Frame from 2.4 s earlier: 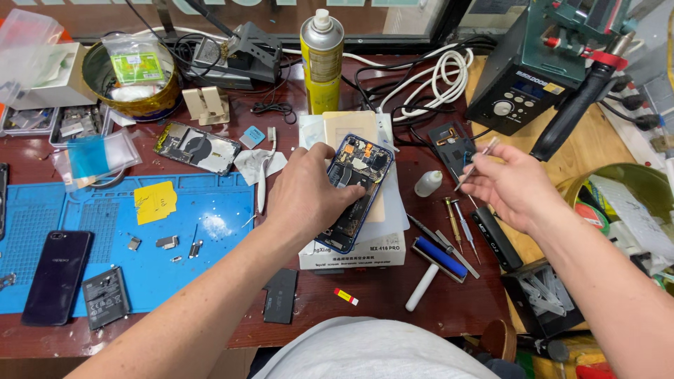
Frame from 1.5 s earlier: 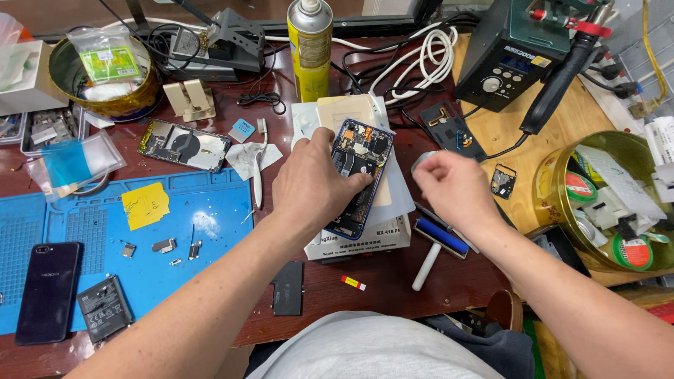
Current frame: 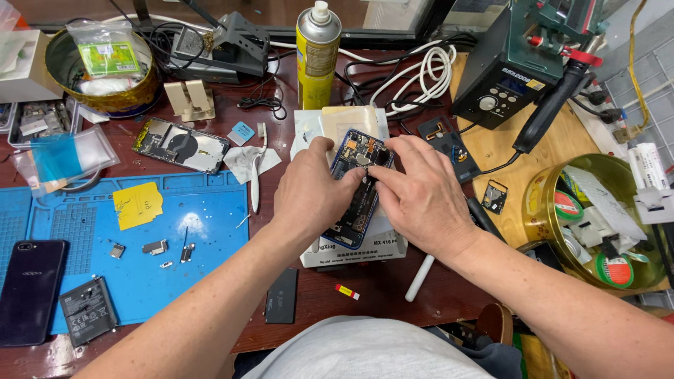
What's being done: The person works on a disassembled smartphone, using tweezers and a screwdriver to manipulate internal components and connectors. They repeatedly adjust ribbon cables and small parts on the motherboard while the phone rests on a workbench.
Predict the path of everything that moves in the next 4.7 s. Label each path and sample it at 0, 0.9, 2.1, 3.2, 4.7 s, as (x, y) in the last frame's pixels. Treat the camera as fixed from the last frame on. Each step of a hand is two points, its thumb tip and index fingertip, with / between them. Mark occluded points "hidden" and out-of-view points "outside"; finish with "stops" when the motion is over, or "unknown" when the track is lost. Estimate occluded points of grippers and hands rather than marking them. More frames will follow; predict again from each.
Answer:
left hand: (361, 178)/(327, 144) (352, 177)/(325, 147) (350, 188)/(324, 166) stops
right hand: (381, 187)/(374, 168) (375, 180)/(360, 162) (370, 182)/(358, 160) stops

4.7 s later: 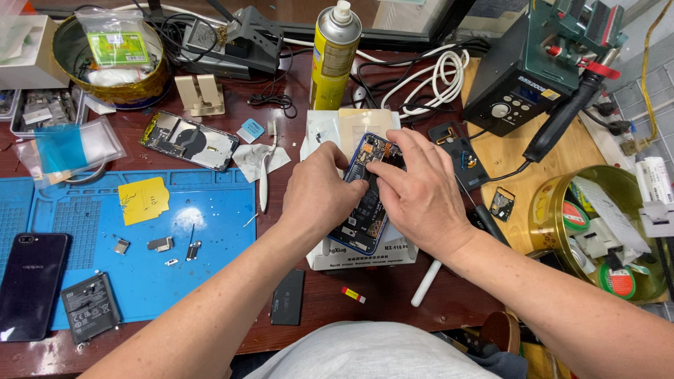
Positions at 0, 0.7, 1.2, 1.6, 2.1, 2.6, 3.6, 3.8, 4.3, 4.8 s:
metal tweezers: hidden (442, 235) (442, 235) (442, 235) (442, 235) (442, 235) (442, 235) (442, 235) (437, 212) (432, 189)
left hand: (362, 186)/(340, 169) (375, 192)/(370, 173) (386, 201)/(367, 181) (386, 200)/(368, 180) (354, 160)/(359, 140) (355, 160)/(358, 154) (384, 174)/(387, 166) (382, 176)/(383, 171) (385, 172)/(382, 169) (384, 171)/(389, 164)
right hand: (380, 184)/(371, 165) (411, 153)/(407, 146) (380, 150)/(387, 148) (380, 150)/(386, 147) (387, 153)/(388, 149) (386, 153)/(387, 147) (437, 186)/(434, 179) (448, 210)/(450, 205) (413, 207)/(420, 201) (428, 201)/(426, 186)

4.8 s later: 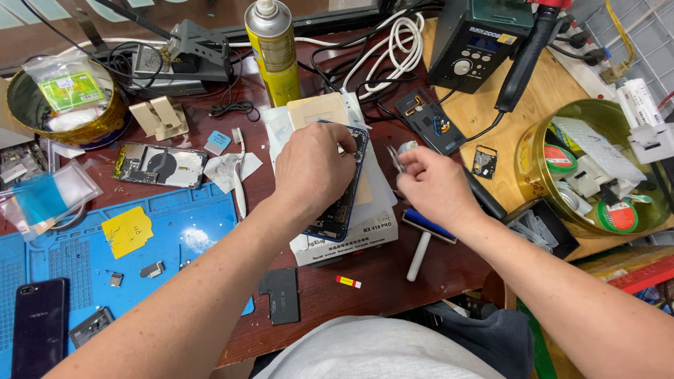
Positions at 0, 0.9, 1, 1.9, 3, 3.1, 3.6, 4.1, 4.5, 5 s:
metal tweezers: (398, 164) (374, 178) (376, 181) (362, 167) (365, 166) (365, 166) (361, 165) stops
left hand: (343, 156)/(349, 148) (327, 117)/(330, 116) (339, 115)/(340, 113) (359, 137)/(359, 126) (360, 146)/(362, 131) stops
right hand: (400, 177)/(396, 162) (367, 183)/(374, 177) (367, 185)/(373, 178) (358, 174)/(364, 165) stops

